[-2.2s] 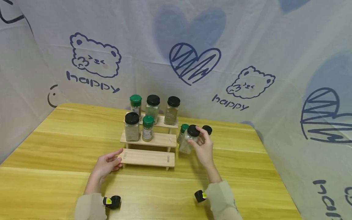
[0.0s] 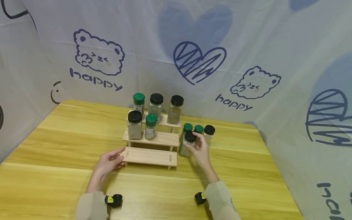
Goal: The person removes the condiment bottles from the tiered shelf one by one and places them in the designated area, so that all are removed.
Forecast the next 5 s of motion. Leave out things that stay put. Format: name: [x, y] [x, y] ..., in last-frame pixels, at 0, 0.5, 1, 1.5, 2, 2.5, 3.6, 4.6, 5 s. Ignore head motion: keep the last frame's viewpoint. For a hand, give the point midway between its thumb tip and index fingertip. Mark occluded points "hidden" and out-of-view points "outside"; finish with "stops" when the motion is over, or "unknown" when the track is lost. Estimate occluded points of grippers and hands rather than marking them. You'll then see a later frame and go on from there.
right hand: [187, 137] [191, 136] [194, 134] [191, 132] [181, 132] [171, 133] [152, 121] [152, 122] [157, 123]

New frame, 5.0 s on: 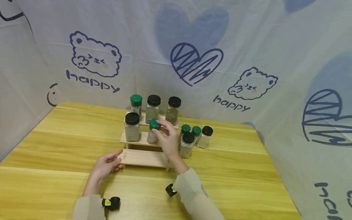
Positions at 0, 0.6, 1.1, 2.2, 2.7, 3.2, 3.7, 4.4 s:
small green-capped spice bottle: [153, 131] [162, 136] [168, 142] [186, 151] [196, 153] [199, 152] [199, 148] [198, 147]
right hand: [155, 125] [163, 128] [170, 134] [188, 144] [198, 147] [201, 146] [200, 143] [198, 141]

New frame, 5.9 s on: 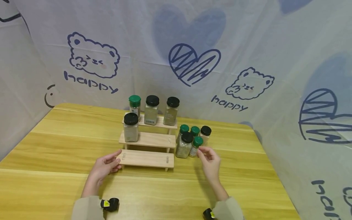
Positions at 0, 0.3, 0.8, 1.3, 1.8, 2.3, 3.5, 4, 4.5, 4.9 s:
black-lidded jar of pale spice: [131, 128] [131, 128] [131, 128] [131, 128] [131, 128] [131, 128] [131, 128] [131, 128] [136, 129] [142, 131]
right hand: [196, 147] [191, 148] [179, 147] [168, 147] [156, 141] [146, 131] [133, 122] [133, 122] [139, 123] [144, 124]

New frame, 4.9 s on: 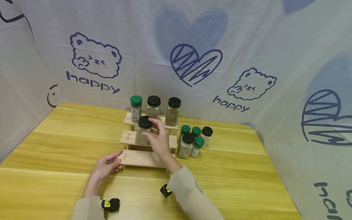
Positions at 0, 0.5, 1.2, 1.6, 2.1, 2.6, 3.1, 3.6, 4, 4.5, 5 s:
black-lidded jar of pale spice: [144, 131] [151, 136] [164, 141] [171, 146] [182, 151] [191, 156] [201, 158] [210, 155] [210, 151] [207, 148] [207, 148]
right hand: [145, 125] [153, 130] [167, 135] [174, 139] [184, 144] [193, 150] [204, 152] [213, 150] [212, 147] [209, 144] [208, 144]

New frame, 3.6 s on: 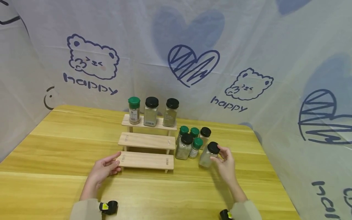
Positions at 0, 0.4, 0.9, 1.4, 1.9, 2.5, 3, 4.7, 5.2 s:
black-lidded jar of pale spice: [208, 155] [208, 151] [206, 149] stops
right hand: [211, 151] [210, 147] [207, 144] [206, 144] [206, 144] [209, 144] [208, 148] [181, 138] [180, 128]

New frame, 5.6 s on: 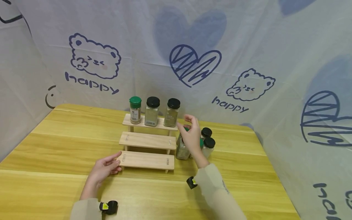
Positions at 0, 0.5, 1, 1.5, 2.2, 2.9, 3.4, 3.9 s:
black-lidded jar of brown spice: [172, 113] [172, 113] [172, 113] [172, 113] [172, 113] [173, 116] [173, 123] [176, 130]
right hand: [179, 119] [177, 113] [174, 108] [173, 105] [172, 107] [173, 111] [174, 116] [177, 122]

